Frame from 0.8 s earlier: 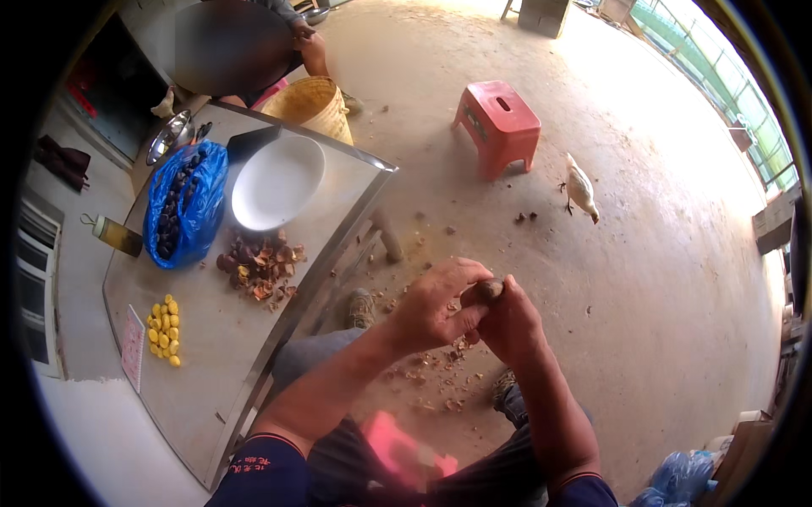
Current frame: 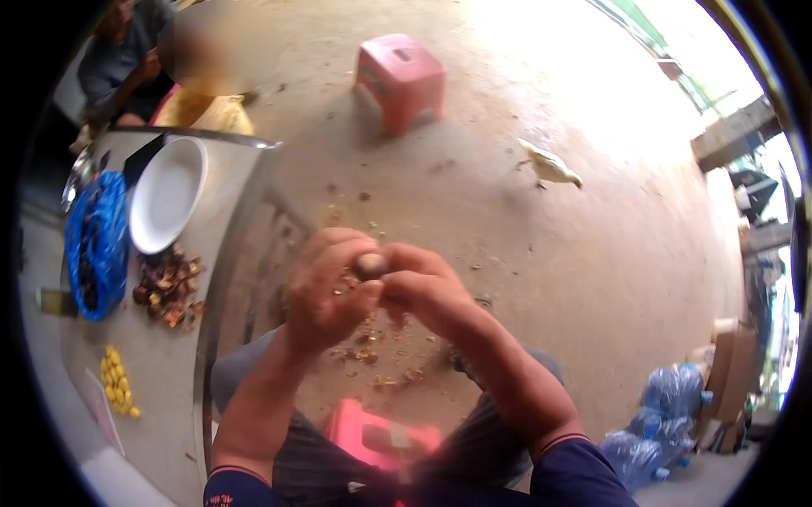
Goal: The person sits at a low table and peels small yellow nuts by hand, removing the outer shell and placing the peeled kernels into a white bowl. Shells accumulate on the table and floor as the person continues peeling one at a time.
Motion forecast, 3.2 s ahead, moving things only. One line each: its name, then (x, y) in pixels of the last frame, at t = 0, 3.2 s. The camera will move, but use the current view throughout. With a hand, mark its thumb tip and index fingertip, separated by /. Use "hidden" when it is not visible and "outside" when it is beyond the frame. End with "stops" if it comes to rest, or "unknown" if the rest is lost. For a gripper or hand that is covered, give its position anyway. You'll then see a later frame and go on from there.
left hand: (381, 282)/(369, 247) outside
right hand: (377, 281)/(370, 272) (509, 476)/(396, 482)

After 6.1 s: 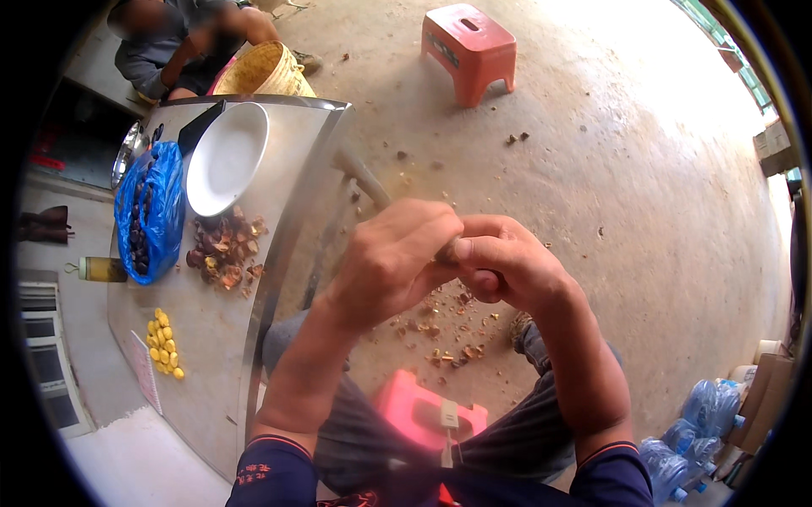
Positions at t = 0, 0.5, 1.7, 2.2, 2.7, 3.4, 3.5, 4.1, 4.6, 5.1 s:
chestnut with brown shell and yellow kernel: (449, 251) (463, 255) (456, 248) (461, 253) (460, 237) (457, 215) (451, 216) (454, 225) (453, 246) (446, 242)
left hand: (466, 268)/(457, 230) (465, 271)/(460, 237) (472, 281)/(473, 227) (478, 271)/(464, 230) (443, 232)/(446, 237) (449, 235)/(456, 200) (449, 239)/(452, 198) (453, 249)/(453, 204) (452, 263)/(455, 226) (457, 281)/(470, 248)
right hand: (456, 242)/(444, 259) (474, 258)/(466, 262) (475, 255)/(461, 263) (479, 257)/(448, 261) (454, 241)/(437, 256) (460, 230)/(448, 233) (459, 235)/(449, 243) (465, 238)/(440, 237) (469, 252)/(458, 262) (469, 266)/(454, 266)

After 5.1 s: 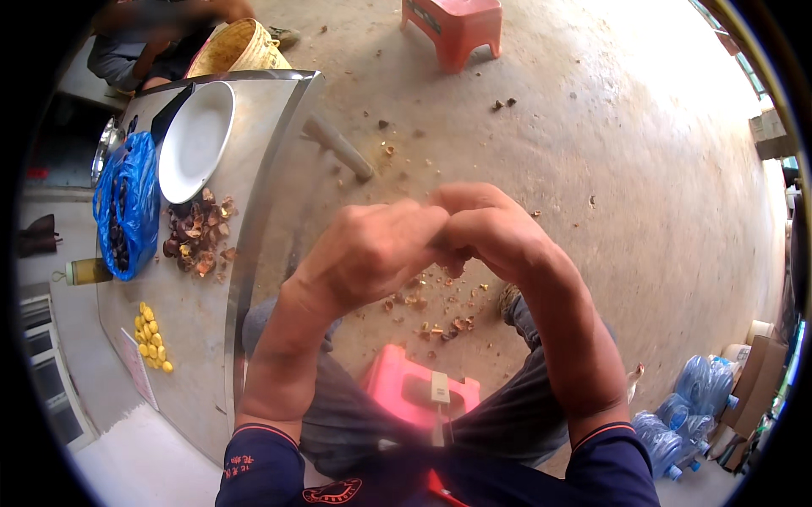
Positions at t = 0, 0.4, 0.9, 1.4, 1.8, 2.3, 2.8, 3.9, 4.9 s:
left hand: (436, 256)/(448, 219) (416, 227)/(411, 185) (422, 231)/(429, 202) (438, 250)/(442, 216) (445, 245)/(446, 218) (420, 219)/(412, 172) (443, 238)/(431, 170) (431, 243)/(428, 209) (448, 245)/(437, 192)
right hand: (448, 238)/(433, 238) (446, 221)/(430, 224) (437, 210)/(422, 205) (449, 236)/(431, 225) (453, 232)/(436, 219) (447, 210)/(426, 206) (445, 191)/(416, 198) (451, 219)/(445, 211) (444, 216)/(424, 232)

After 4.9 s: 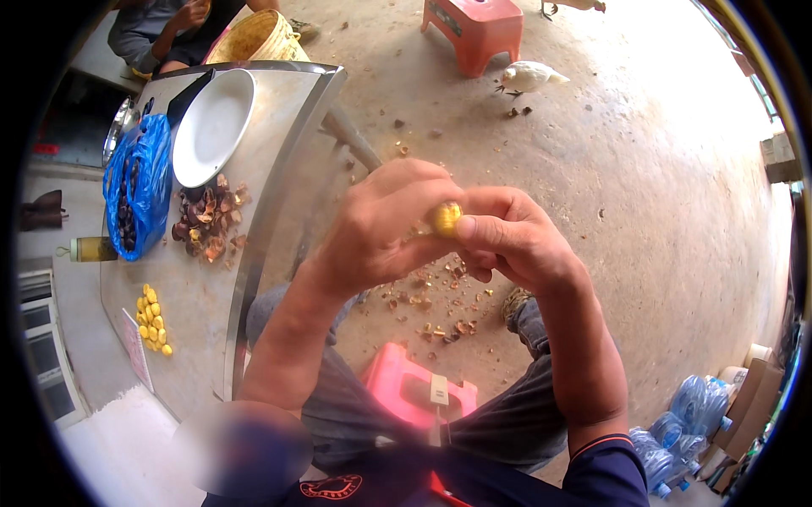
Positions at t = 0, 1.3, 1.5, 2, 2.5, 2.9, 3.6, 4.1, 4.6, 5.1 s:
chestnut with brown shell and yellow kernel: (445, 219) (432, 209) (416, 190) (453, 203) (456, 204) (459, 214) (453, 204) (438, 190) (445, 207) (450, 220)
left hand: (463, 246)/(456, 194) (451, 262)/(455, 195) (403, 219)/(449, 171) (462, 233)/(460, 171) (464, 232)/(471, 178) (459, 229)/(470, 188) (457, 215)/(459, 179) (432, 206)/(435, 152) (449, 221)/(452, 173) (456, 240)/(458, 197)
right hand: (462, 217)/(440, 232) (458, 238)/(442, 240) (462, 216)/(431, 212) (472, 193)/(436, 211) (469, 188)/(449, 207) (473, 217)/(449, 217) (464, 225)/(439, 206) (467, 195)/(423, 191) (458, 192)/(435, 202) (463, 224)/(446, 228)

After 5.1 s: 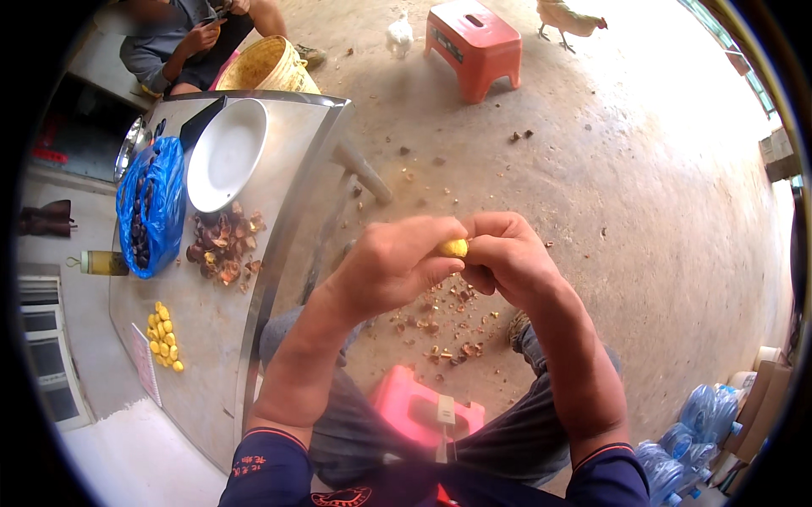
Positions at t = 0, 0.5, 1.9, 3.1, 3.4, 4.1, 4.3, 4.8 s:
chestnut with brown shell and yellow kernel: (453, 248) (447, 237) (449, 244) (452, 244) (454, 245) (452, 231) (454, 233) (446, 220)
left hand: (458, 267)/(459, 227) (449, 251)/(453, 212) (455, 262)/(451, 228) (454, 256)/(450, 229) (459, 259)/(452, 229) (453, 244)/(457, 209) (454, 245)/(461, 211) (444, 237)/(453, 199)
right hand: (465, 251)/(449, 255) (458, 236)/(444, 237) (466, 248)/(448, 242) (472, 252)/(448, 237) (475, 252)/(449, 236) (470, 237)/(464, 234) (474, 238)/(466, 234) (474, 218)/(458, 219)

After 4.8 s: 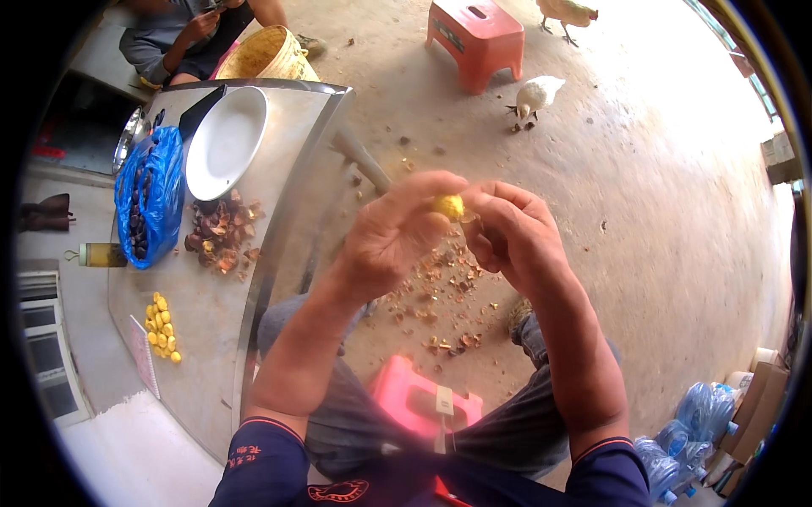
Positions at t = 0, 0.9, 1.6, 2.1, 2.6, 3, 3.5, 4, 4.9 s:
chestnut with brown shell and yellow kernel: (448, 207) (444, 227) (459, 248) (448, 233) (455, 223) (454, 222) (446, 230) (443, 227) (445, 223)
left hand: (445, 223)/(455, 185) (467, 246)/(454, 206) (476, 278)/(474, 225) (466, 270)/(466, 209) (466, 250)/(464, 191) (459, 248)/(451, 203) (464, 261)/(439, 210) (457, 247)/(437, 217) (461, 255)/(445, 201)
right hand: (476, 205)/(459, 206) (465, 211)/(444, 238) (475, 252)/(458, 256) (473, 245)/(446, 241) (474, 226)/(447, 218) (469, 228)/(441, 219) (470, 242)/(435, 226) (456, 230)/(463, 236) (472, 224)/(467, 228)

